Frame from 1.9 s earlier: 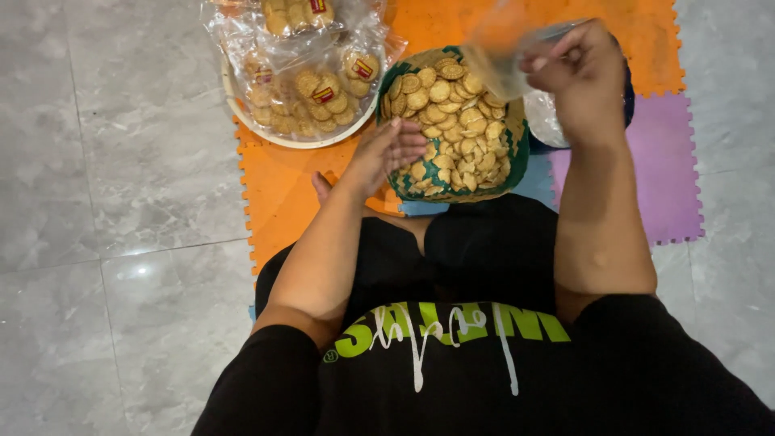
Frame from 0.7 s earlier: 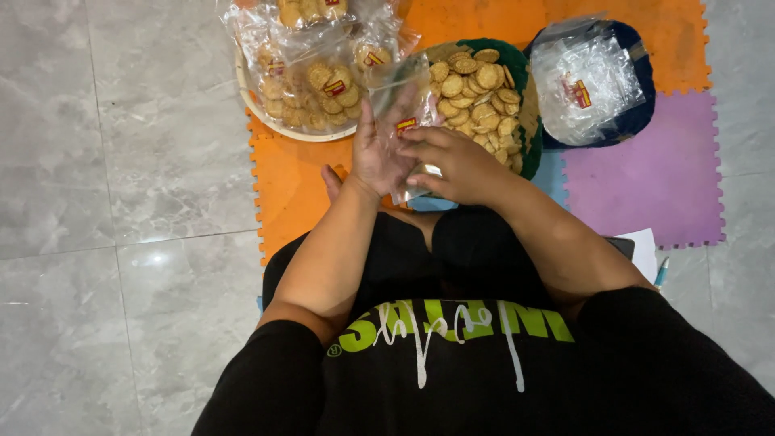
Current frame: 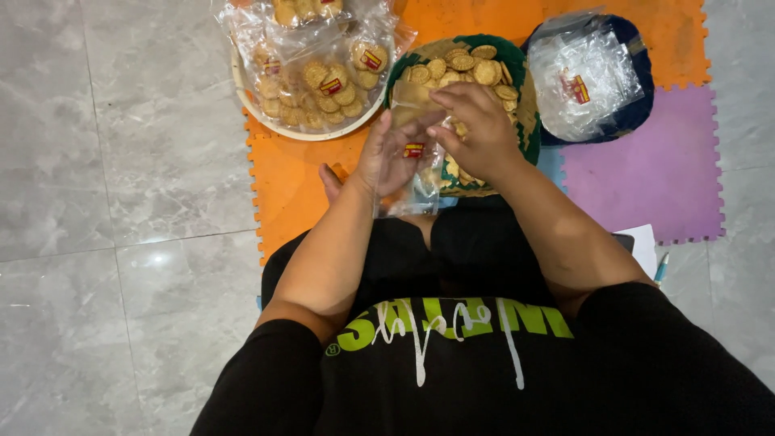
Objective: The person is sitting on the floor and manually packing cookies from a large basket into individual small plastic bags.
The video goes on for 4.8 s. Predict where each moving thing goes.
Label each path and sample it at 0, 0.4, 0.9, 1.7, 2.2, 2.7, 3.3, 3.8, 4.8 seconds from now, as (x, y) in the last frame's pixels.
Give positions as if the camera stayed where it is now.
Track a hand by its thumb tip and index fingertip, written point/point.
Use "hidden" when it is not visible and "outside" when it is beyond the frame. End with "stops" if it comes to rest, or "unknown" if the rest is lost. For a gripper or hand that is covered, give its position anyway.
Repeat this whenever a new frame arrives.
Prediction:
small clear plastic bag with red label: (412, 151) (414, 158) (421, 188) (427, 161) (383, 139) (389, 141) (408, 161) (416, 175) (427, 153)
round golden cookie: hidden hidden hidden hidden hidden hidden (459, 82) (425, 160) (459, 104)
left hand: (385, 110)/(439, 114) (397, 118)/(443, 118) (423, 143)/(451, 140) (427, 179)/(443, 143) (384, 124)/(395, 94) (387, 127)/(403, 101) (405, 134)/(434, 136) (423, 138)/(450, 147) (406, 167)/(428, 145)
right hand: (433, 131)/(432, 93) (435, 129)/(437, 97) (435, 154)/(445, 147) (437, 168)/(447, 172) (494, 92)/(496, 93) (458, 111)/(457, 96) (477, 89)/(479, 79) (448, 155)/(440, 148) (473, 112)/(467, 98)

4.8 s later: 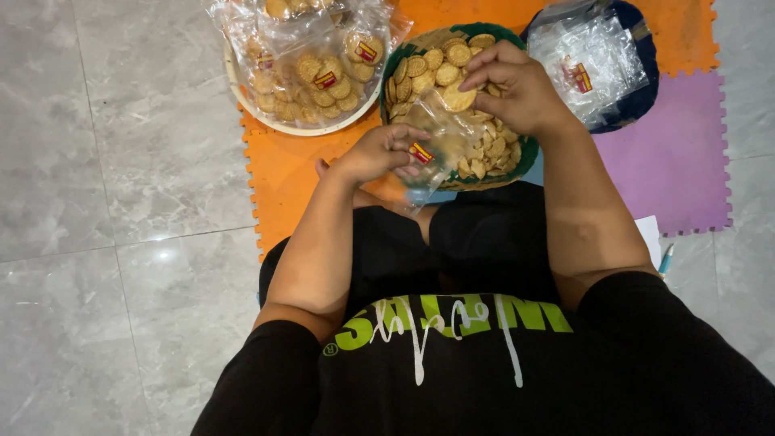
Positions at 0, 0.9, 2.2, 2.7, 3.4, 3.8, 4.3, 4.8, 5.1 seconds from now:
small clear plastic bag with red label: (426, 148) (423, 155) (367, 120) (372, 127) (403, 156) (406, 159) (410, 168) (411, 164) (413, 161)
round golden cookie: (458, 97) (441, 120) (356, 88) (365, 96) (409, 132) (414, 134) (421, 150) (417, 141) (416, 135)
round golden cookie: hidden hidden hidden hidden (460, 77) (427, 102) (435, 118) (450, 85) (438, 91)
left hand: (406, 162)/(427, 139) (416, 155)/(427, 137) (357, 104)/(361, 87) (365, 109)/(366, 92) (411, 148)/(408, 128) (414, 154)/(413, 130) (420, 170)/(422, 148) (422, 154)/(417, 129) (418, 146)/(394, 92)
right hand: (472, 105)/(465, 90) (452, 116)/(452, 110) (459, 120)/(458, 115) (449, 120)/(443, 109) (468, 78)/(474, 64) (433, 102)/(440, 89) (438, 134)/(438, 107) (452, 86)/(455, 71) (442, 95)/(449, 75)

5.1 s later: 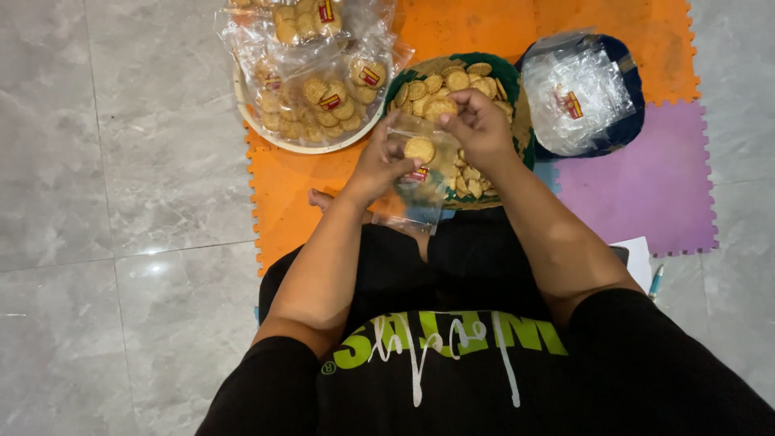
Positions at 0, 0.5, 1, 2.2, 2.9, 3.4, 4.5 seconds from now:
round golden cookie: (441, 110) (445, 114) (446, 110) (452, 117) (449, 131) (445, 140) (436, 142)
left hand: (421, 162)/(398, 110) (420, 166)/(403, 100) (423, 170)/(413, 105) (418, 166)/(412, 107) (417, 171)/(415, 111) (418, 168)/(416, 119) (420, 161)/(415, 126)
right hand: (445, 114)/(451, 95) (452, 122)/(452, 96) (453, 113)/(456, 94) (462, 124)/(459, 98) (459, 134)/(448, 115) (445, 146)/(437, 135) (442, 126)/(434, 124)

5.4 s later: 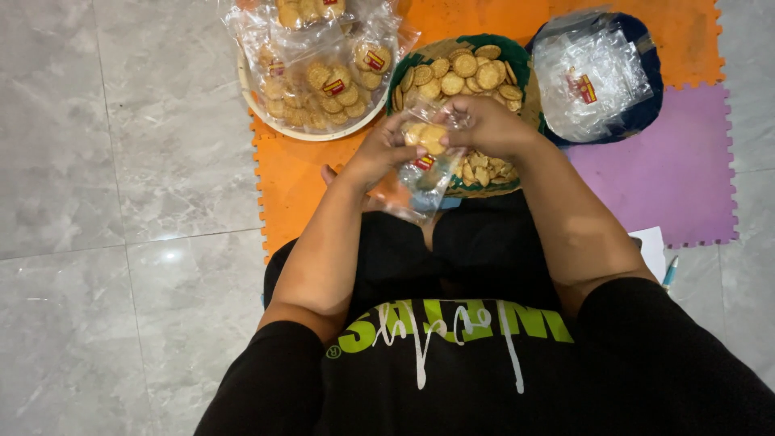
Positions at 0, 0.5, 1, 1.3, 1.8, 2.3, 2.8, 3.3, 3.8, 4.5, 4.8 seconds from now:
small clear plastic bag with red label: (424, 160) (422, 163) (416, 172) (414, 170) (408, 166) (398, 135) (404, 137) (403, 135) (406, 138) (410, 151) (410, 155)
round golden cookie: (417, 134) (417, 137) (414, 154) (411, 163) (402, 159) (387, 129) (392, 132) (391, 127) (393, 133) (399, 143) (400, 146)
round golden cookie: (435, 139) (437, 147) (432, 162) (428, 164) (419, 162) (406, 129) (411, 132) (412, 128) (412, 134) (418, 148) (420, 151)
left hand: (423, 154)/(418, 113) (425, 156)/(423, 117) (423, 160)/(425, 144) (422, 144)/(425, 141) (412, 133)/(417, 135) (397, 132)/(403, 112) (401, 134)/(399, 112) (404, 131)/(400, 107) (404, 132)/(403, 112) (408, 154)/(415, 131) (407, 157)/(417, 135)
right hand: (441, 141)/(441, 119) (448, 146)/(449, 130) (442, 155)/(436, 144) (442, 165)/(433, 151) (429, 158)/(428, 146) (458, 91)/(456, 83) (434, 155)/(442, 147) (440, 152)/(444, 145) (446, 133)/(448, 127) (466, 88)/(466, 69) (456, 97)/(452, 79)

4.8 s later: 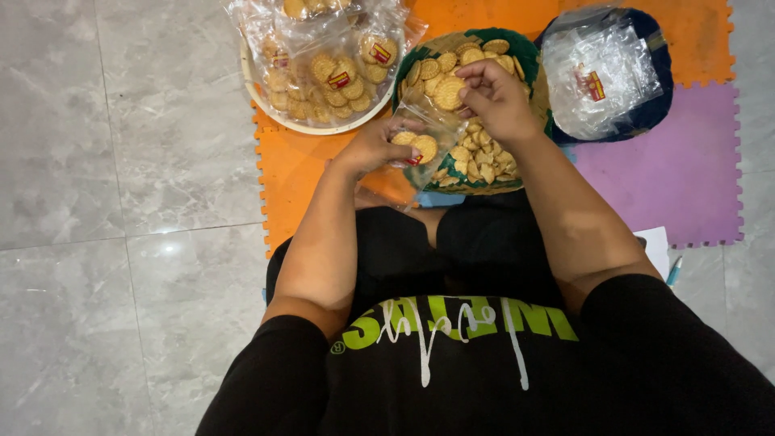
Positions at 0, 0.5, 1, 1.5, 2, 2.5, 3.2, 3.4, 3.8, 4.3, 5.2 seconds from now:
small clear plastic bag with red label: (414, 151) (415, 155) (414, 153) (415, 156) (417, 162) (415, 160) (415, 157) (415, 151) (414, 144) (406, 136) (410, 143)
round golden cookie: (451, 93) (451, 102) (429, 119) (430, 127) (426, 133) (422, 129) (415, 131) (413, 127) (408, 122) (397, 114) (402, 118)
left hand: (411, 154)/(422, 131) (412, 157)/(423, 134) (414, 154)/(419, 135) (420, 157)/(416, 136) (420, 161)/(420, 140) (422, 156)/(420, 139) (424, 150)/(420, 144) (420, 148)/(418, 135) (415, 142)/(415, 125) (406, 132)/(404, 114) (410, 136)/(409, 122)
right hand: (462, 93)/(458, 75) (461, 97)/(453, 83) (444, 118)/(440, 106) (449, 137)/(446, 130) (445, 141)/(441, 129) (435, 139)/(435, 114) (435, 136)/(432, 116) (441, 113)/(436, 95) (462, 93)/(462, 82) (486, 102)/(485, 91) (467, 111)/(461, 87)

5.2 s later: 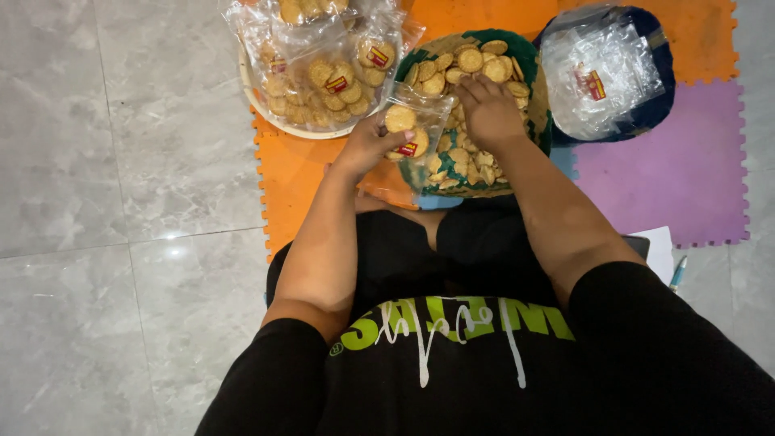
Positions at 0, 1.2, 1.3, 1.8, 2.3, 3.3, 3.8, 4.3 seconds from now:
small clear plastic bag with red label: (408, 143) (413, 141) (414, 142) (419, 154) (419, 159) (420, 161) stops
round golden cookie: (395, 149) (399, 148) (400, 150) (406, 161) (406, 165) (405, 168) stops
round golden cookie: (415, 142) (419, 143) (420, 144) (426, 157) (427, 162) (424, 165) (423, 171) (422, 172)
round golden cookie: (400, 119) (406, 119) (408, 121) (415, 133) (418, 138) stops
round golden cookie: hidden (499, 56) (512, 52) (487, 83) (452, 104) (449, 129) (441, 149) (438, 153)
left hand: (408, 137)/(407, 123) (414, 138)/(411, 123) (414, 139)/(412, 120) (421, 150)/(422, 138) (423, 157)/(424, 143) (421, 160)/(419, 155) (421, 167)/(420, 148) (421, 161)/(421, 142)
right hand: (466, 111)/(459, 86) (497, 74)/(508, 52) (509, 68)/(525, 40) (491, 85)/(495, 62) (457, 105)/(464, 87) (450, 124)/(452, 113) (444, 143)/(439, 135) (439, 149)/(439, 134)

